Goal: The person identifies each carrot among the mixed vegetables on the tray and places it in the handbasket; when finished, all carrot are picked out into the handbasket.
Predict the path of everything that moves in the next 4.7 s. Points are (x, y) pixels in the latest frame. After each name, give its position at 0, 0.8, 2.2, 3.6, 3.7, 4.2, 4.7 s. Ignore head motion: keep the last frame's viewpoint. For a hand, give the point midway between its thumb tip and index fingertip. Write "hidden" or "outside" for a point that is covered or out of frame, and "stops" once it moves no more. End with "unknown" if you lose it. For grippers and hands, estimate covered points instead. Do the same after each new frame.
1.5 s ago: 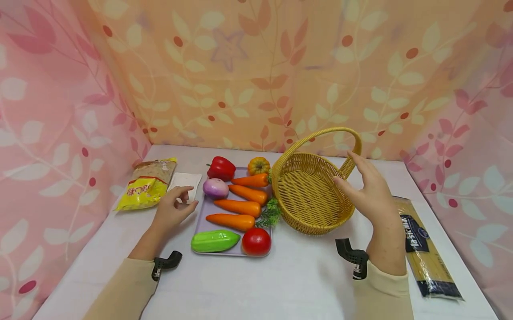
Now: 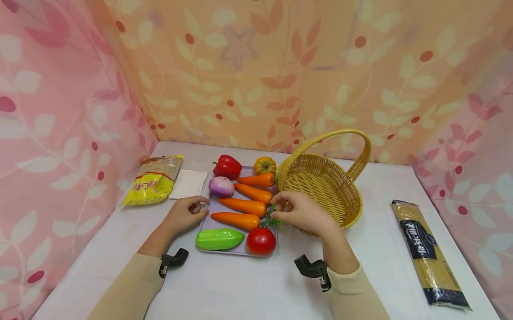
orange carrot with green leaves: (238, 220) (237, 220) (268, 186) (341, 176) (335, 178) (319, 186) (319, 187)
right hand: (271, 212) (253, 222) (289, 195) (353, 187) (346, 189) (326, 201) (328, 197)

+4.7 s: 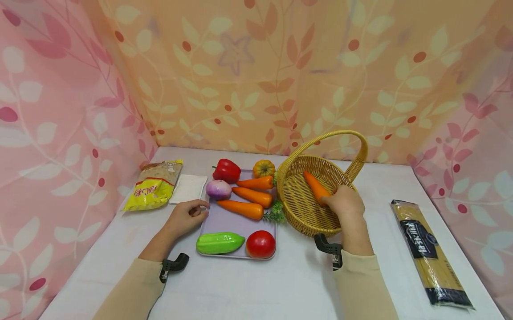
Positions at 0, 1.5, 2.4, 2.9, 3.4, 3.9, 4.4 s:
orange carrot with green leaves: (243, 209) (243, 209) (242, 210) (245, 208) (250, 195) (298, 175) (349, 165)
right hand: (327, 198) (265, 203) (255, 214) (253, 209) (267, 199) (325, 182) (379, 175)

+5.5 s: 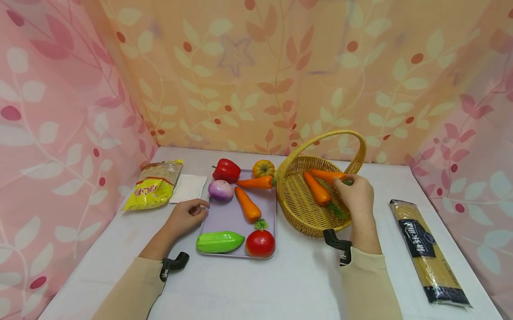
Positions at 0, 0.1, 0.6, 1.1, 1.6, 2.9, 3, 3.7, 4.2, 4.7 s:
orange carrot with green leaves: (329, 177) (327, 177) (320, 185) (314, 187) (308, 187) stops
orange carrot with green leaves: (248, 204) (248, 204) (248, 204) (248, 204) (248, 204) (246, 203) (245, 203) (244, 198) (251, 188) (280, 185)
right hand: (342, 178) (338, 179) (332, 196) (328, 197) (325, 182) (246, 207) (248, 207) (252, 210) (260, 198) (293, 197)

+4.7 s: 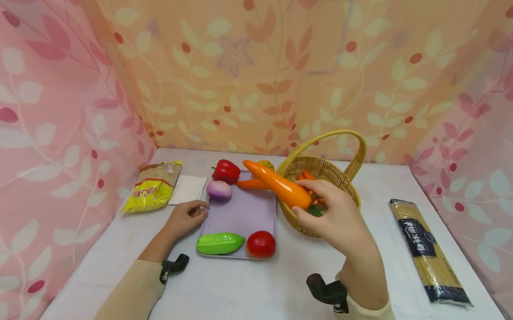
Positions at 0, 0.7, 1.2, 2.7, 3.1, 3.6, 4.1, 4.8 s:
orange carrot with green leaves: (281, 186) (348, 178) (346, 176) (319, 189) stops
right hand: (294, 197) (362, 191) (355, 185) (329, 191) (329, 178) (293, 183) (248, 194) (253, 186)

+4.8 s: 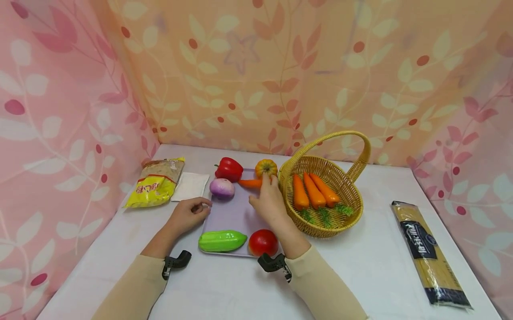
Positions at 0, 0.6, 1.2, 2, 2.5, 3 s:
orange carrot with green leaves: (255, 184) (250, 198) (248, 184) (321, 176) (361, 181) (337, 182)
right hand: (257, 185) (260, 207) (254, 196) (334, 189) (370, 193) (344, 190)

